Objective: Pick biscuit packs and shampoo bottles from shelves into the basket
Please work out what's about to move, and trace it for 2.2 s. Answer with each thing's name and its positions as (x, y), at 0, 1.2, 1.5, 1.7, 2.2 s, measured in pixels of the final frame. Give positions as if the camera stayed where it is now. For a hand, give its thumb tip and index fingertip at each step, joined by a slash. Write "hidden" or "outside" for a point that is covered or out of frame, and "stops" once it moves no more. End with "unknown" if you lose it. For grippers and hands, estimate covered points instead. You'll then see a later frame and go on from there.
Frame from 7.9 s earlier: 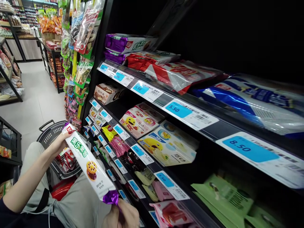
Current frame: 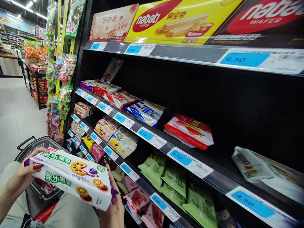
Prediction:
white and purple biscuit pack: (71, 177) (70, 177) (73, 178) (75, 177) (78, 179)
left hand: (40, 164)/(45, 149) (52, 163)/(60, 176) unknown
right hand: (110, 191)/(105, 171) (96, 176)/(95, 179) (107, 174)/(103, 182) (109, 175)/(105, 175) (107, 177)/(104, 173)

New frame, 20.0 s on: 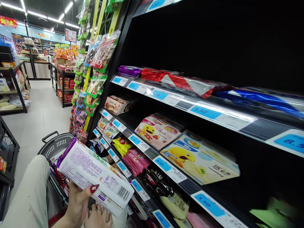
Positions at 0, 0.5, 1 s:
left hand: (94, 185)/(87, 166) (94, 184)/(88, 165) (91, 177)/(83, 161)

